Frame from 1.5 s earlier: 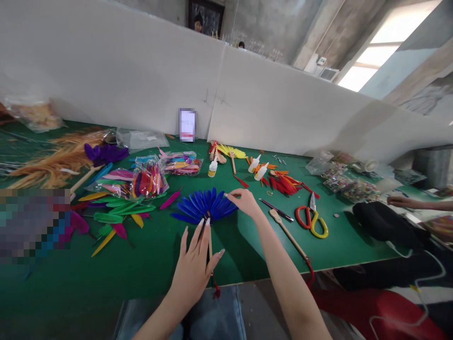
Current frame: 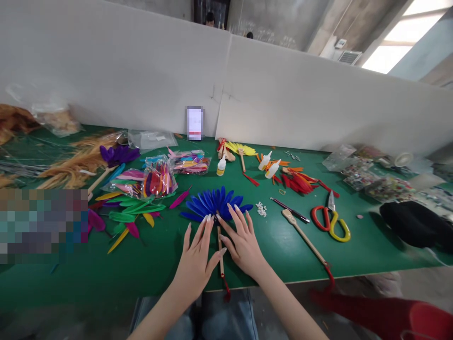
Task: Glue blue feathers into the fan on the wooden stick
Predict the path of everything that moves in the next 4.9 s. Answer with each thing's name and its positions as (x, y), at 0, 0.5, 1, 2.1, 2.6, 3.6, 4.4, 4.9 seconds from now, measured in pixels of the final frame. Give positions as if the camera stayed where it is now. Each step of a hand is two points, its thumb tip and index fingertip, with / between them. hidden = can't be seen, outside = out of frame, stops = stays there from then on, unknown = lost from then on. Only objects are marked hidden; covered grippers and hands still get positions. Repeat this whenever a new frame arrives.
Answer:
clear plastic bag of multicolored feathers: (159, 179) (159, 179) (159, 179) (159, 179) (159, 179) (158, 179) (196, 215) (207, 239)
left hand: (220, 249)/(214, 221) (223, 250)/(217, 222) (205, 240)/(196, 216) (177, 238)/(183, 236) (162, 238)/(167, 230) (154, 163)/(149, 172) (173, 202)/(175, 168) (184, 203)/(170, 219)
right hand: (224, 236)/(218, 217) (224, 236)/(218, 217) (226, 234)/(219, 216) (258, 210)/(268, 215) (261, 205)/(267, 214) (272, 201)/(274, 203) (203, 190)/(202, 171) (213, 208)/(203, 190)

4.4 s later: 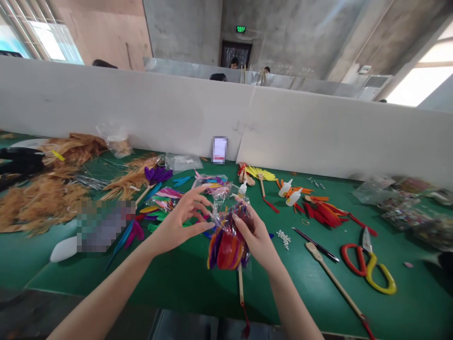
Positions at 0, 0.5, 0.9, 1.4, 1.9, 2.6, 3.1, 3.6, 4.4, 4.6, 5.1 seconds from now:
clear plastic bag of multicolored feathers: (228, 236) (237, 258) (238, 273) (236, 245) (230, 238) (220, 241) (229, 251) (230, 261) (234, 261) (234, 262) (235, 266)
left hand: (211, 223)/(213, 195) (219, 224)/(207, 236) (215, 228)/(205, 234) (212, 224)/(221, 222) (202, 225)/(217, 227) (215, 222)/(222, 217) (215, 238)/(230, 219) (220, 236)/(225, 228) (221, 255)/(221, 252) (220, 237)/(221, 234) (221, 232)/(222, 232)
right hand: (234, 215)/(232, 197) (243, 232)/(233, 214) (248, 239)/(235, 225) (247, 274)/(241, 227) (249, 246)/(256, 220) (242, 267)/(238, 243) (254, 251)/(247, 249) (234, 278)/(238, 258) (248, 272)/(246, 258) (249, 270)/(245, 257) (258, 272)/(254, 257)

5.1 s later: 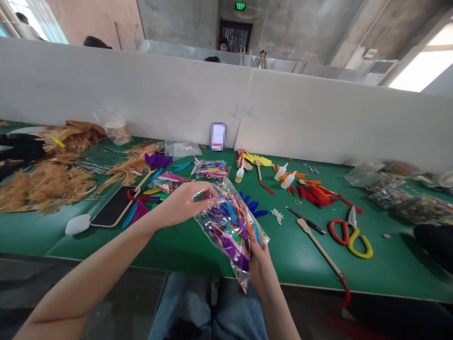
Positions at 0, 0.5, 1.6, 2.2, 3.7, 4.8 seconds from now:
clear plastic bag of multicolored feathers: (231, 230) (231, 230) (246, 232) (248, 233) (258, 216) (246, 227)
left hand: (218, 200)/(219, 201) (224, 209)/(226, 208) (231, 169)/(232, 180) (243, 198)/(250, 195) (260, 197)/(266, 202) (248, 203)/(240, 211)
right hand: (250, 235)/(248, 226) (248, 232)/(244, 220) (268, 240)/(258, 230) (266, 239)/(255, 227) (255, 229)/(256, 213) (261, 224)/(256, 228)

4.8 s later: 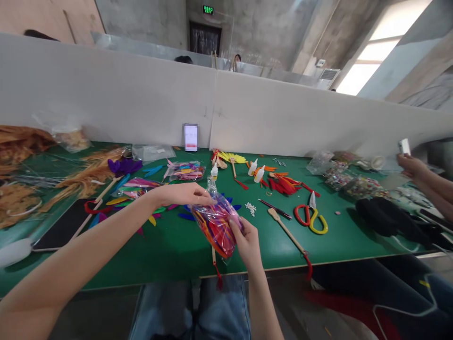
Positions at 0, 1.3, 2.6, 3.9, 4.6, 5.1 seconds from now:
clear plastic bag of multicolored feathers: (216, 224) (215, 223) (220, 229) (206, 249) (207, 258) (192, 291)
left hand: (215, 201)/(209, 209) (218, 199)/(206, 208) (199, 203)/(206, 197) (203, 213)/(196, 230) (204, 232)/(206, 236) (184, 252)/(183, 255)
right hand: (230, 219)/(226, 224) (215, 230)/(215, 228) (236, 204)/(225, 209) (224, 222)/(216, 222) (218, 234)/(207, 238) (202, 251)/(198, 267)

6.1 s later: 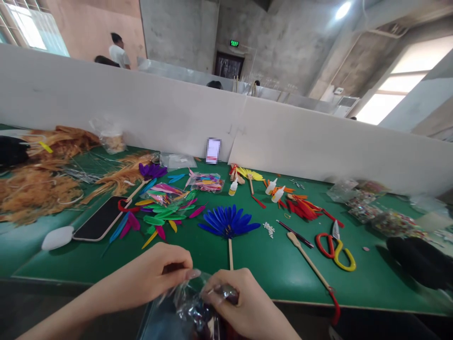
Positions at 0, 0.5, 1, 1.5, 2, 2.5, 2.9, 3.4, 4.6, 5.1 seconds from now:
clear plastic bag of multicolored feathers: (198, 308) (205, 320) (231, 307) (232, 311) (225, 295) (213, 286) (214, 276) stops
left hand: (197, 271)/(179, 285) (194, 301)/(221, 282) (217, 264)/(227, 234) (206, 262)/(206, 271) (230, 253)/(219, 262) (223, 268)/(227, 264) (228, 257)/(237, 255) (234, 263)/(243, 254) (239, 253)/(241, 245) (238, 258)/(245, 250)
right hand: (208, 297)/(199, 299) (215, 306)/(212, 324) (227, 266)/(223, 278) (224, 269)/(222, 279) (226, 268)/(222, 262) (233, 241)/(232, 251) (243, 235)/(242, 231) (239, 242)/(234, 238) (247, 233)/(244, 230) (241, 241)/(236, 238)

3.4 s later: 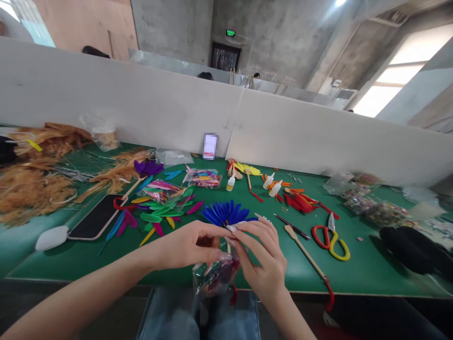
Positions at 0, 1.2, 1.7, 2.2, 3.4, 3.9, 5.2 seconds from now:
clear plastic bag of multicolored feathers: (216, 272) (216, 269) (215, 270) (218, 274) (212, 281) (221, 292) (166, 169)
left hand: (230, 259)/(239, 249) (235, 249)/(238, 241) (234, 254)/(242, 245) (234, 252)/(240, 246) (232, 274)/(243, 260) (179, 291)/(204, 248) (170, 197)/(171, 190)
right hand: (235, 238)/(229, 234) (242, 229)/(240, 225) (237, 237)/(231, 234) (236, 231)/(229, 234) (309, 321)/(302, 275) (225, 269)/(214, 272) unknown

